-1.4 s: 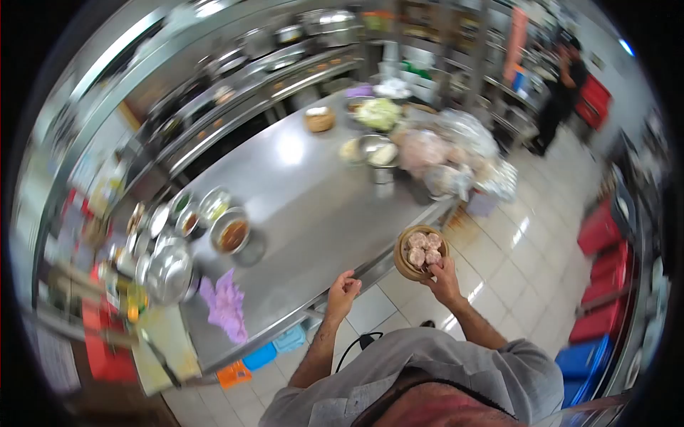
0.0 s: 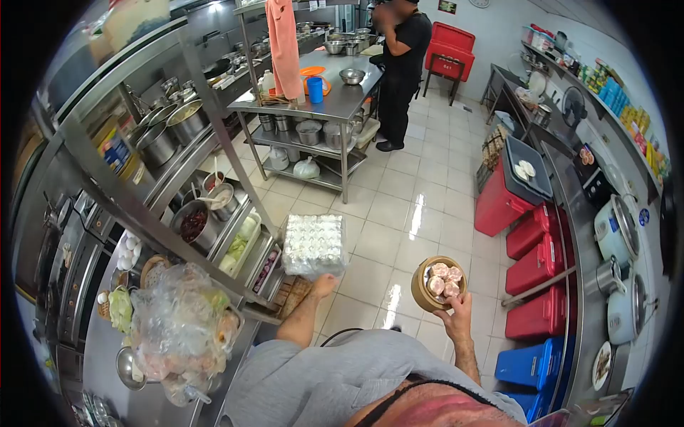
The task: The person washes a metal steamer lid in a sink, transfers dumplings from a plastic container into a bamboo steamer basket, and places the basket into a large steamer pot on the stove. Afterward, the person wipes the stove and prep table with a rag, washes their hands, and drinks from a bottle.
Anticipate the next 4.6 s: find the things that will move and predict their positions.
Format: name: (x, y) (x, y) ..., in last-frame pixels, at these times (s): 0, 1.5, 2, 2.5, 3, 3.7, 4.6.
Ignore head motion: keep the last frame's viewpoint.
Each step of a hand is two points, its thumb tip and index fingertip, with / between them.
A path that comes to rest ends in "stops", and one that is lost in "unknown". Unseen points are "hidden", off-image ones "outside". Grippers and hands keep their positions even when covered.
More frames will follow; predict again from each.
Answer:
bamboo steamer basket with dumplings: (439, 284) (342, 101) (287, 101) (225, 99) (196, 95) (185, 102) (159, 101)
left hand: (335, 282)/(332, 280) (313, 209)/(312, 214) (286, 189)/(285, 194) (226, 134)/(224, 138) (201, 110)/(199, 112) (160, 137)/(158, 140) (127, 102)/(124, 102)
right hand: (434, 314)/(445, 304) (357, 107)/(355, 100) (303, 102)/(298, 95) (235, 99)/(233, 94) (203, 97)/(201, 92) (189, 103)/(189, 99) (163, 100)/(162, 97)

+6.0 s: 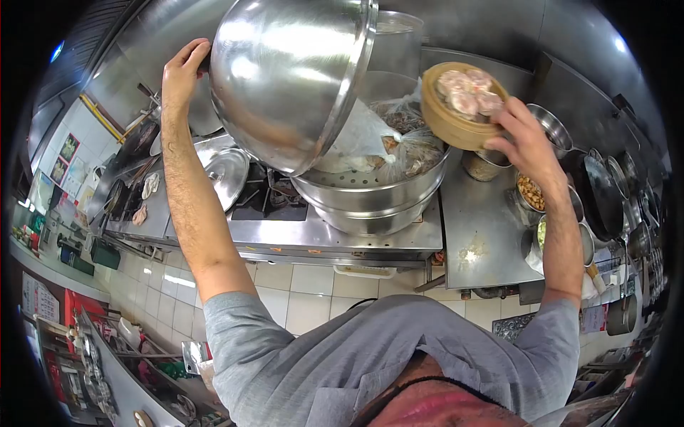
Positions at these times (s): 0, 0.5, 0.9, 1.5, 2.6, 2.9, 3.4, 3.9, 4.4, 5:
bamboo steamer basket with dumplings: (465, 104) (455, 101) (504, 155) (483, 224) (483, 224) (483, 224) (483, 224) (489, 226) (502, 136) (396, 100)
domed steel steamer lid: (291, 77) (284, 82) (286, 84) (287, 81) (284, 82) (282, 79) (268, 82) (264, 63) (275, 83) (283, 85)
clear plastic bag of dark meat: (404, 115) (404, 115) (404, 115) (404, 115) (405, 89) (356, 165) (344, 179) stops
right hand: (492, 144)/(499, 121) (482, 139)/(488, 117) (515, 198)/(528, 183) (490, 205)/(493, 197) (398, 47)/(398, 43) (363, 118)/(359, 117) (473, 178)/(475, 174) (482, 249)/(485, 237) (525, 175)/(524, 158) (398, 116)/(397, 111)

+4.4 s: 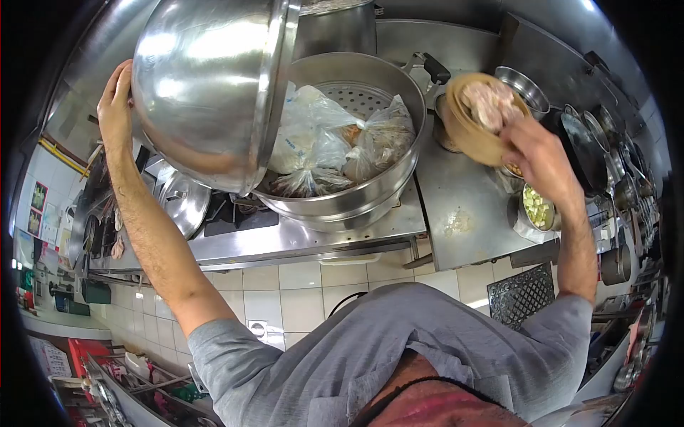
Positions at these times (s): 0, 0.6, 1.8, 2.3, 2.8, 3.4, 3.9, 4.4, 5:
bamboo steamer basket with dumplings: (486, 117) (353, 85) (341, 85) (341, 92) (341, 92) (344, 91) (349, 88) (354, 84) (365, 95)
domed steel steamer lid: (214, 91) (224, 90) (228, 90) (214, 91) (217, 88) (236, 81) (234, 87) (233, 88) (256, 79)
whitish plastic bag of food: (310, 133) (310, 133) (310, 133) (314, 142) (320, 147) (329, 141) stops
left hand: (126, 68)/(130, 62) (119, 77)/(123, 71) (115, 83)/(119, 77) (109, 93)/(114, 86) (110, 91)/(115, 83) (128, 68)/(129, 64) (119, 77)/(121, 73) (118, 78)/(123, 73) (142, 55)/(141, 52)
right hand: (513, 157)/(511, 138) (357, 101)/(356, 95) (336, 103)/(335, 97) (333, 128)/(329, 127) (330, 145)/(337, 128) (350, 103)/(345, 96) (340, 112)/(341, 104) (343, 112)/(341, 104) (343, 99)/(337, 90)

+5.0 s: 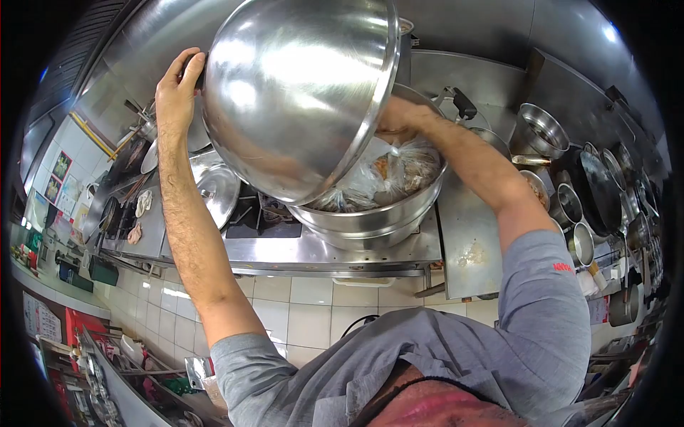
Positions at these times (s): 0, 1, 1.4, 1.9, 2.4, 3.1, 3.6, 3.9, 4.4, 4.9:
domed steel steamer lid: (299, 96) (352, 136) (352, 136) (352, 136) hidden hidden hidden hidden hidden hidden
left hand: (201, 54)/(198, 50) (343, 90)/(330, 71) outside (108, 414)/(132, 413) (85, 376)/(93, 347) (66, 336)/(62, 304) (61, 340)/(62, 320) (58, 332)/(55, 312) (51, 296)/(53, 279) (76, 284)/(81, 282)
right hand: (377, 126)/(372, 116) (468, 270)/(466, 260) (360, 309)/(354, 304) (269, 324)/(268, 319) (215, 316)/(215, 315) (163, 304)/(164, 303) (137, 307)/(138, 306) (137, 306)/(139, 305) (117, 285)/(118, 285) (120, 282)/(122, 281)

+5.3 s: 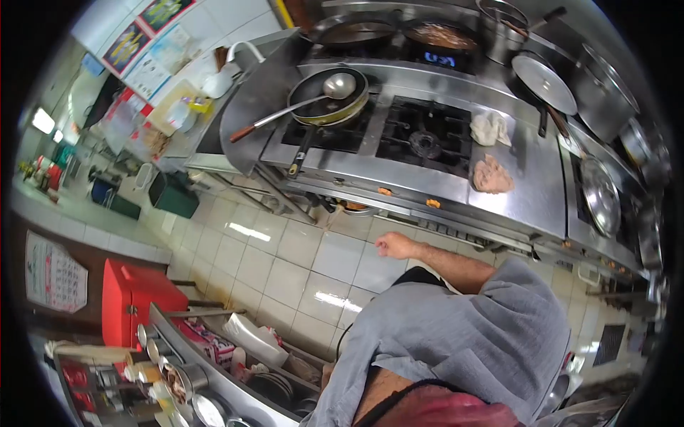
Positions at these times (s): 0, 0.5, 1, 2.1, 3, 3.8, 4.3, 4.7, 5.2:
pink rag: (492, 175) (492, 175) (458, 169) (213, 156) (214, 109) (205, 161) (241, 196) (303, 275) (344, 259)
left hand: (336, 350)/(336, 356) (307, 301)/(309, 303) (303, 304)/(306, 309) (221, 297)/(224, 301) (193, 261)/(195, 267) (185, 204)/(187, 206) (206, 215)/(206, 218) (242, 211)/(242, 213) (286, 200)/(285, 201)
right hand: (380, 255)/(378, 246) (460, 170)/(472, 157) (445, 173)/(456, 156) (213, 172)/(211, 160) (214, 110)/(215, 106) (204, 164)/(206, 157) (240, 206)/(245, 197) (300, 277)/(310, 272) (343, 262)/(356, 258)

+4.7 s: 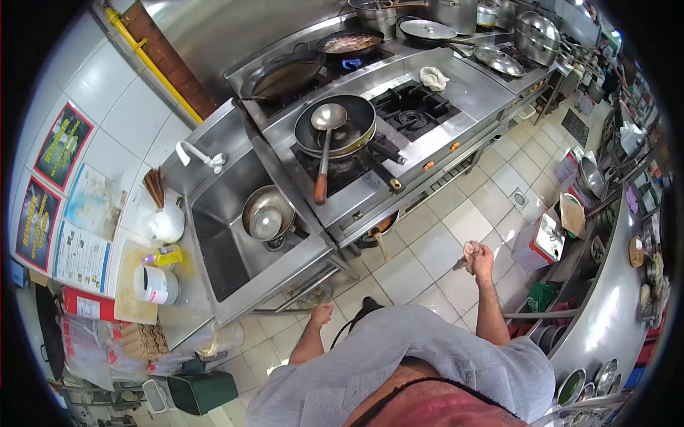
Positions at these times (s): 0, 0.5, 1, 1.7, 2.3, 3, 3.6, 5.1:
pink rag: (469, 256) (481, 207) (493, 96) (466, 98) (489, 86) (471, 97) (471, 97) hidden
left hand: (333, 306)/(332, 309) (362, 253)/(360, 257) (368, 258)/(368, 262) (394, 251)/(395, 258) (408, 248)/(405, 255) (416, 296)/(414, 301) (418, 368)/(420, 368) (155, 291)/(145, 291)
right hand: (474, 255)/(474, 244) (486, 205)/(487, 195) (499, 83)/(499, 78) (469, 104)/(467, 104) (484, 93)/(486, 84) (445, 158)/(437, 149) (400, 267)/(390, 269) (144, 281)/(144, 280)

